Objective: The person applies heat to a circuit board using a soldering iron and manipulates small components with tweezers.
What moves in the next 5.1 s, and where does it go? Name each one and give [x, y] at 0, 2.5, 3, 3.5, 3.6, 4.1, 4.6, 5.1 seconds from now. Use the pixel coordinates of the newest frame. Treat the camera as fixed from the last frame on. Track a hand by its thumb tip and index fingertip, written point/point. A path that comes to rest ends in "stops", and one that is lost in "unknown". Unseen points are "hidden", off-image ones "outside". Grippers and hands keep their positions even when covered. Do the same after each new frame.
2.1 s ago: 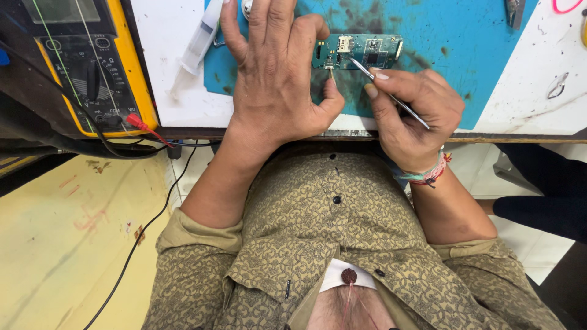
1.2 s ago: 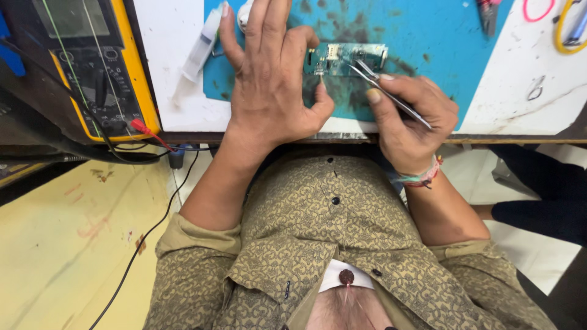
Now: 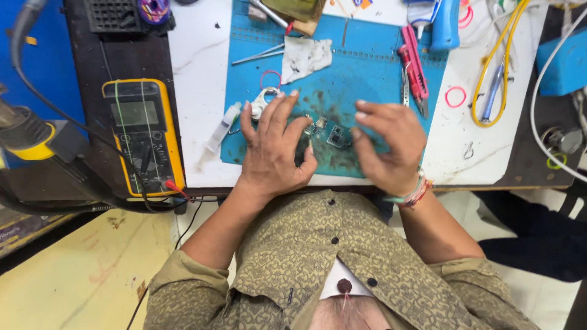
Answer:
grey soldering iron: hidden hidden hidden hidden hidden [440, 119] [394, 158] [380, 165]
right hand: [359, 129]/[362, 117] [360, 134]/[362, 130] [359, 134]/[362, 131] [362, 139]/[365, 134] [355, 152]/[362, 142] [443, 124]/[439, 108] [374, 146]/[378, 142] [360, 158]/[365, 153]

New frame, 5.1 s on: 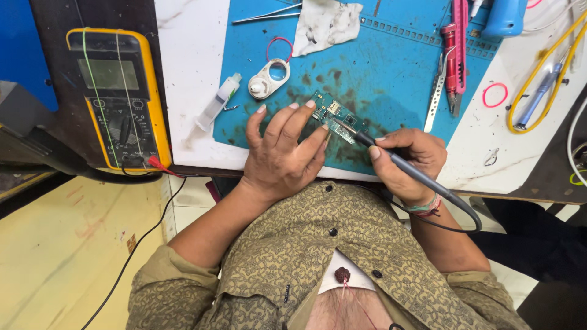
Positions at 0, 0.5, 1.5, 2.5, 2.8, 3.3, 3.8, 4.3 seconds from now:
green circuit board: [338, 118] [337, 117] [338, 117] [332, 105] [331, 103] stops
grey soldering iron: [396, 159] [396, 161] [408, 153] [392, 170] [389, 168] stops
left hand: [323, 144]/[323, 128] [323, 143]/[323, 128] [319, 142]/[325, 116] [335, 150]/[326, 119] [335, 146]/[324, 122] stops
right hand: [375, 148]/[382, 143] [374, 149]/[382, 144] [394, 142]/[400, 136] [371, 147]/[382, 145] [368, 150]/[379, 147] stops

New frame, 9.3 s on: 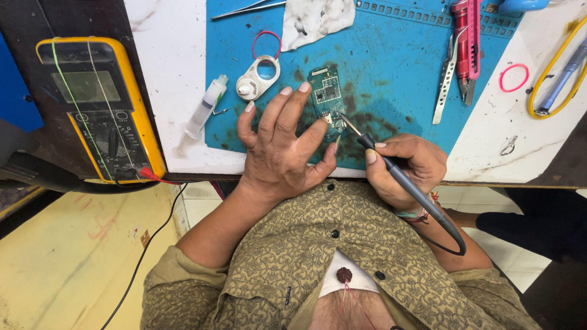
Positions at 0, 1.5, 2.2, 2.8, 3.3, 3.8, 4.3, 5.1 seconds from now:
grey soldering iron: [393, 169] [408, 167] stops
right hand: [372, 149]/[383, 148] [387, 141]/[398, 142] [389, 151]/[397, 148] stops

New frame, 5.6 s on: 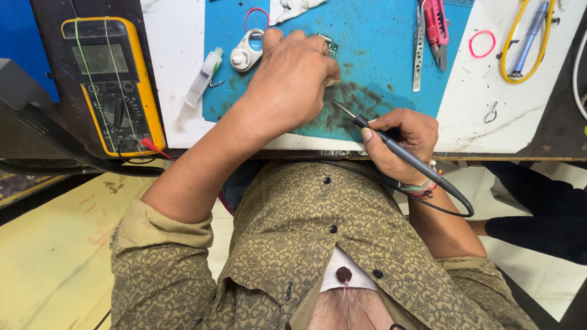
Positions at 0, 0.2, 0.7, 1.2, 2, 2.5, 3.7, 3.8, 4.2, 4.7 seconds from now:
green circuit board: [329, 47] [329, 47] [329, 47] [329, 47] [329, 47] [330, 58] [323, 64] [322, 64] [319, 71] [324, 68]
grey soldering iron: [392, 145] [392, 144] [392, 149] [392, 149] [407, 152] [408, 153] [408, 153] [408, 153] [415, 149] [422, 107]
left hand: [322, 78]/[334, 81] [317, 82]/[335, 81] [324, 77]/[333, 73] [327, 71]/[338, 67] [334, 92]/[333, 80] [330, 93]/[331, 84] [323, 88]/[326, 79] [322, 86]/[327, 77] [323, 108]/[308, 63] [309, 105]/[306, 62]
right hand: [367, 128]/[376, 125] [368, 127]/[376, 126] [368, 130]/[378, 129] [367, 132]/[378, 129] [387, 127]/[396, 124] [389, 128]/[399, 125] [386, 129]/[398, 125] [386, 129]/[398, 125] [395, 123]/[403, 109] [421, 79]/[433, 65]

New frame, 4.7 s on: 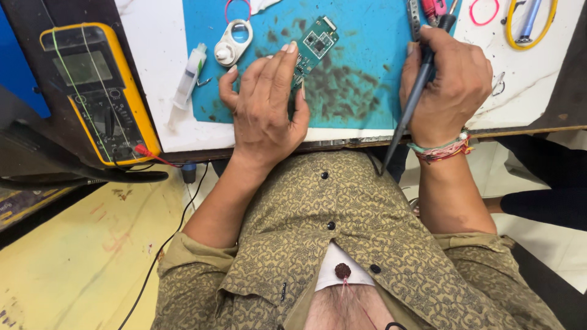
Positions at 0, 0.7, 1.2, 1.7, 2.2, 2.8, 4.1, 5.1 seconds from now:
metal tweezers: [414, 20] [341, 116] [288, 99] [289, 87] [289, 86] [291, 87] [277, 74] [272, 77]
grey soldering iron: [419, 82] [385, 144] [395, 115] [390, 111] [388, 111] [389, 110] [380, 109] [340, 70]
left hand: [300, 92]/[290, 46] [318, 117]/[330, 94] [305, 90]/[298, 85] [305, 81]/[301, 76] [307, 80]/[300, 77] [308, 80]/[301, 78] [296, 67]/[289, 62] [291, 68]/[283, 65]
right hand: [416, 53]/[428, 36] [358, 136]/[374, 133] [372, 101]/[387, 88] [369, 100]/[382, 88] [368, 100]/[379, 90] [368, 99]/[379, 89] [359, 92]/[371, 72] [337, 56]/[316, 24]

